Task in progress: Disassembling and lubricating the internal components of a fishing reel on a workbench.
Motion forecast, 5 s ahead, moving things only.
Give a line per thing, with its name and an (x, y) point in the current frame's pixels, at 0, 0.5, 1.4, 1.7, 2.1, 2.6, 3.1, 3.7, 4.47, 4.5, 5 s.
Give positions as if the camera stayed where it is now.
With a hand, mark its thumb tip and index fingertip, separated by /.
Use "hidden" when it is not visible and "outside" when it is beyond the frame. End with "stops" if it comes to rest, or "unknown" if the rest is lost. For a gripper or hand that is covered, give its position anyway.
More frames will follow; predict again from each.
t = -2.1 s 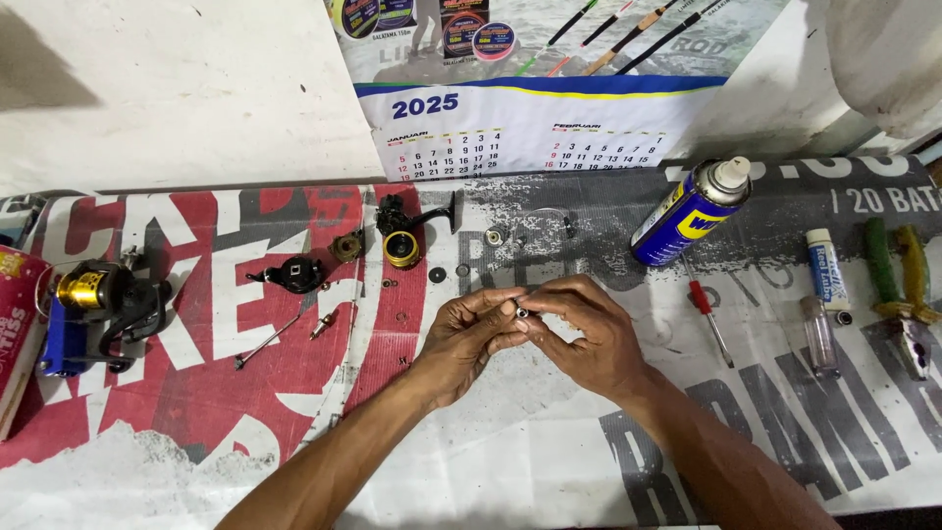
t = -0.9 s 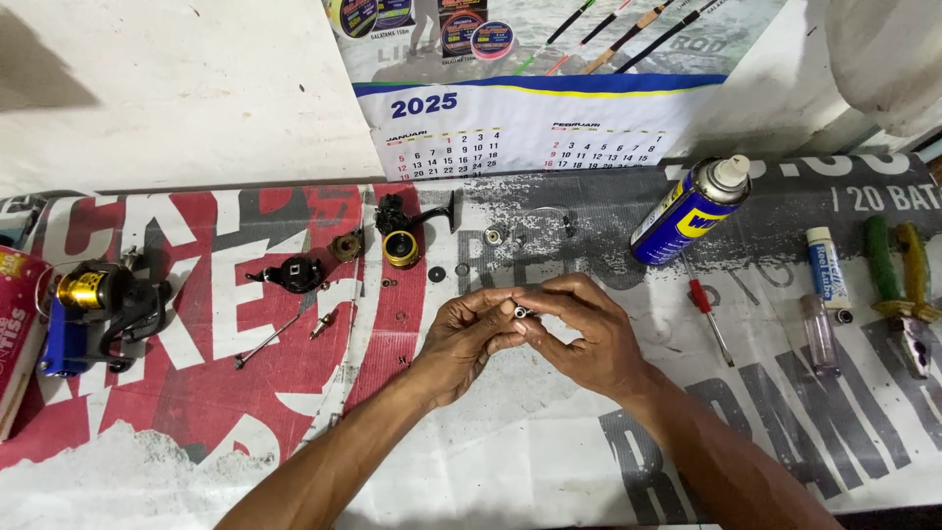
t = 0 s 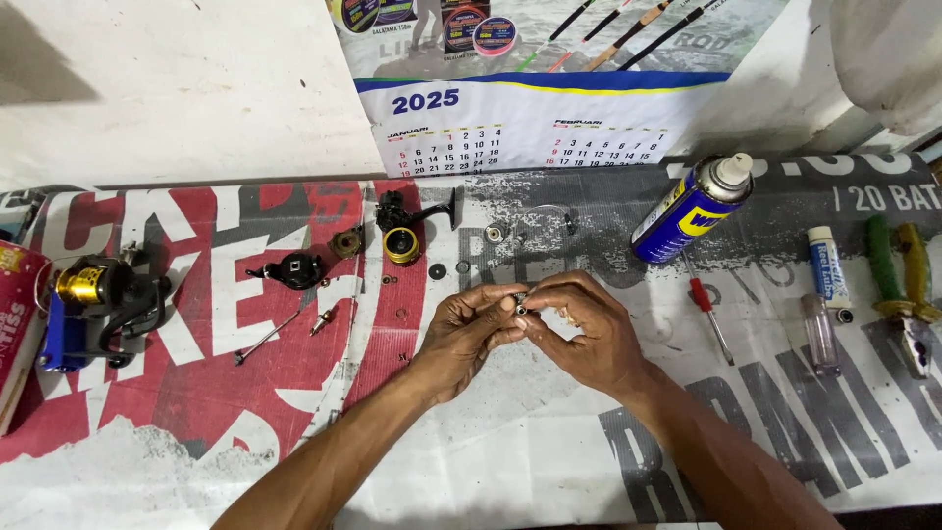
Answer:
left hand: (513, 301)/(525, 290) (513, 302)/(524, 289) (512, 301)/(525, 289) (513, 300)/(524, 290) (512, 302)/(523, 289) (514, 305)/(522, 285) (505, 297)/(516, 287) (514, 306)/(518, 290) (496, 305)/(513, 332) (495, 305)/(512, 334) (500, 311)/(517, 327)

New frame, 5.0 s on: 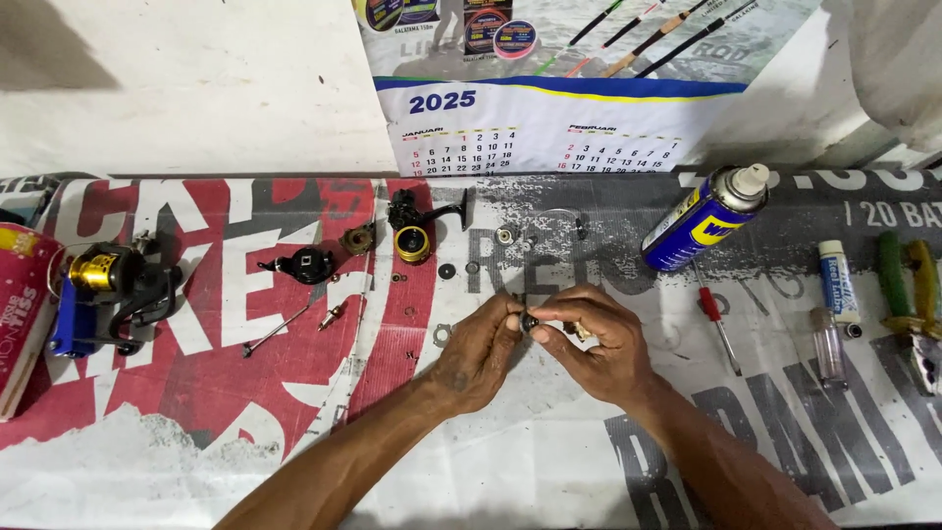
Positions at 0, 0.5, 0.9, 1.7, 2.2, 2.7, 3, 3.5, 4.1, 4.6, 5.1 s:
crumpled dirty tissue: (580, 330) hidden hidden hidden hidden (588, 320) (597, 316) (600, 313) (577, 325) stops
left hand: (510, 312)/(526, 329) (515, 314)/(536, 317) (513, 313)/(533, 316) (513, 312)/(531, 314) (514, 313)/(532, 313) (521, 310)/(525, 292) (523, 316)/(526, 299) (519, 316)/(523, 297) (517, 307)/(538, 291) (523, 309)/(537, 303) (521, 305)/(533, 301)
right hand: (535, 326)/(532, 309) (536, 324)/(527, 307) (531, 327)/(528, 309) (533, 326)/(527, 310) (528, 326)/(524, 306) (548, 309)/(547, 291) (559, 312)/(556, 300) (560, 314)/(559, 302) (528, 322)/(525, 300) stops

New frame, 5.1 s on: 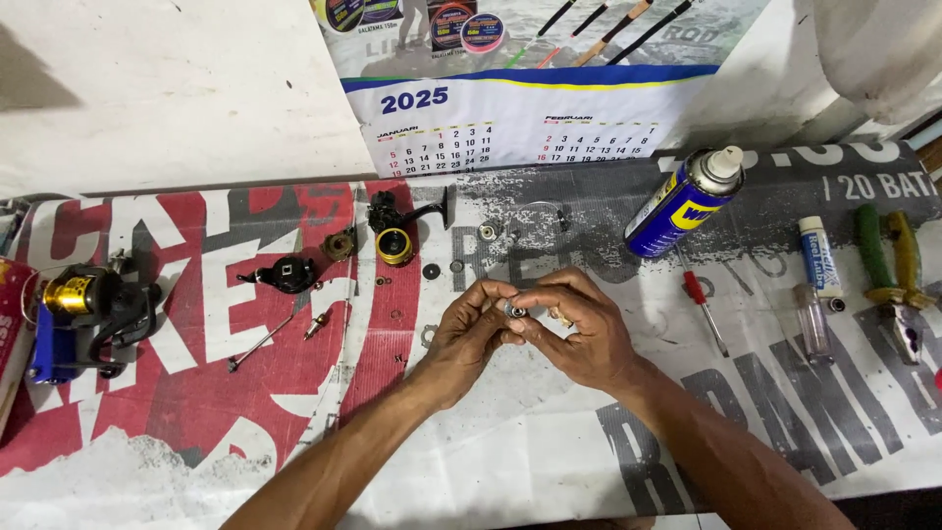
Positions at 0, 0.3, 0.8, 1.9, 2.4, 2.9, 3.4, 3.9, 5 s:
small grey drive gear: (512, 309) (508, 305) (489, 296) hidden (366, 328) stops
small metal ball bearing: (520, 312) (521, 308) hidden (535, 293) (545, 304) (553, 307) (548, 304) (548, 295) (537, 307)
crumpled dirty tissue: (561, 317) (561, 315) (569, 313) (576, 302) (574, 298) stops
left hand: (506, 302)/(518, 297) (498, 300)/(516, 294) (475, 287)/(502, 291) (382, 332)/(367, 320) (498, 345)/(499, 315) (546, 320)/(550, 314) (540, 317)/(548, 302) (539, 306)/(540, 292) (535, 315)/(539, 295)
right hand: (517, 315)/(514, 296) (522, 311)/(515, 293) (527, 308)/(522, 294) (538, 294)/(533, 279) (551, 304)/(546, 277) (547, 308)/(554, 262) (545, 307)/(562, 266) (544, 298)/(557, 255) (540, 307)/(551, 249)

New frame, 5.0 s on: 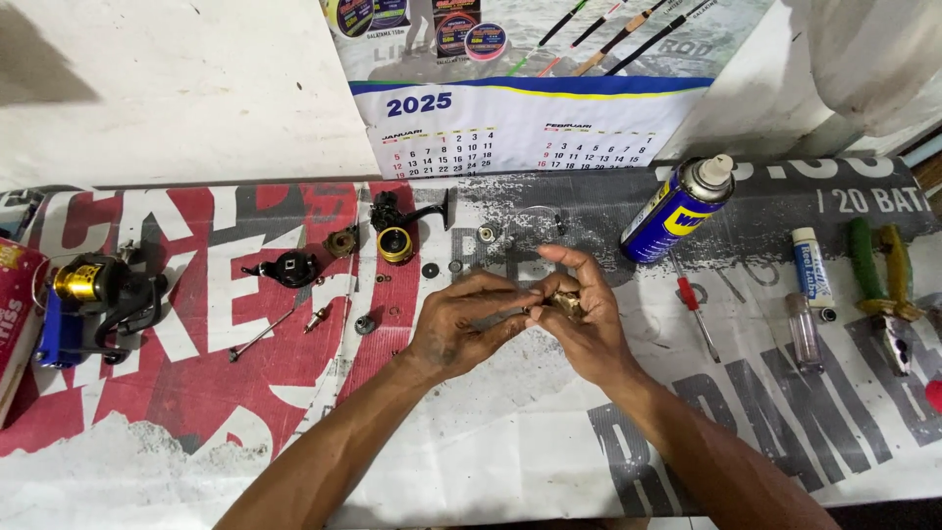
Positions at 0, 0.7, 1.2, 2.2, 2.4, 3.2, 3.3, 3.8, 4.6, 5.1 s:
small metal ball bearing: (531, 308) hidden hidden (504, 272) (499, 267) (482, 259) (480, 259) (471, 259) (472, 261) (477, 265)
crumpled dirty tissue: (567, 300) (571, 302) (582, 292) (775, 245) outside stops
blue WD-40 spray can: (676, 211) (676, 211) (676, 211) (676, 211) (681, 214) (529, 295) (524, 291) (514, 287) (515, 284) (524, 285)
left hand: (529, 315)/(534, 295) (528, 325)/(532, 313) (516, 313)/(527, 300) (510, 289)/(505, 262) (503, 282)/(500, 256) (485, 269)/(480, 242) (483, 271)/(476, 241) (475, 269)/(466, 240) (478, 269)/(469, 241) (483, 275)/(477, 246)
right hand: (535, 309)/(548, 253) (538, 316)/(546, 256) (539, 305)/(544, 253) (730, 231)/(808, 209) (654, 231)/(740, 159) (527, 312)/(491, 263) (522, 306)/(485, 258) (513, 302)/(482, 257) (512, 297)/(484, 250) (526, 297)/(491, 257)

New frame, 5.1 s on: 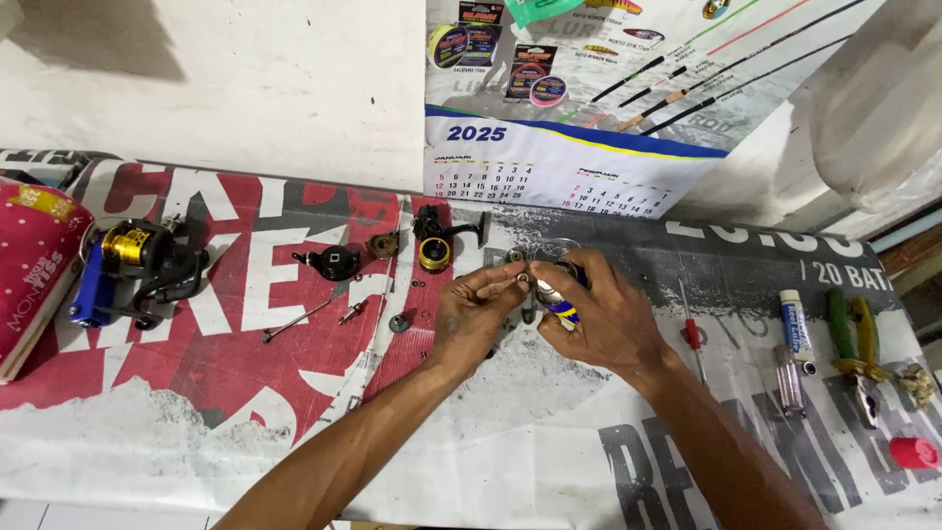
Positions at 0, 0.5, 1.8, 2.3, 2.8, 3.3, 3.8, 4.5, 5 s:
blue WD-40 spray can: (558, 302) (709, 265) (543, 298) (537, 300) (625, 271) (747, 256) (767, 261) (776, 260) (776, 260)
left hand: (529, 286)/(523, 261) (517, 285)/(537, 275) (510, 278)/(515, 246) (512, 279)/(519, 245) (506, 282)/(524, 261) (537, 294)/(540, 271) (528, 284)/(527, 257) (529, 292)/(520, 248) (514, 305)/(518, 238)
right hand: (557, 313)/(536, 271) (689, 243)/(743, 205) (538, 312)/(517, 266) (534, 315)/(512, 266) (603, 282)/(622, 224) (730, 232)/(796, 204) (746, 243)/(842, 218) (539, 302)/(529, 279) (533, 300)/(530, 278)

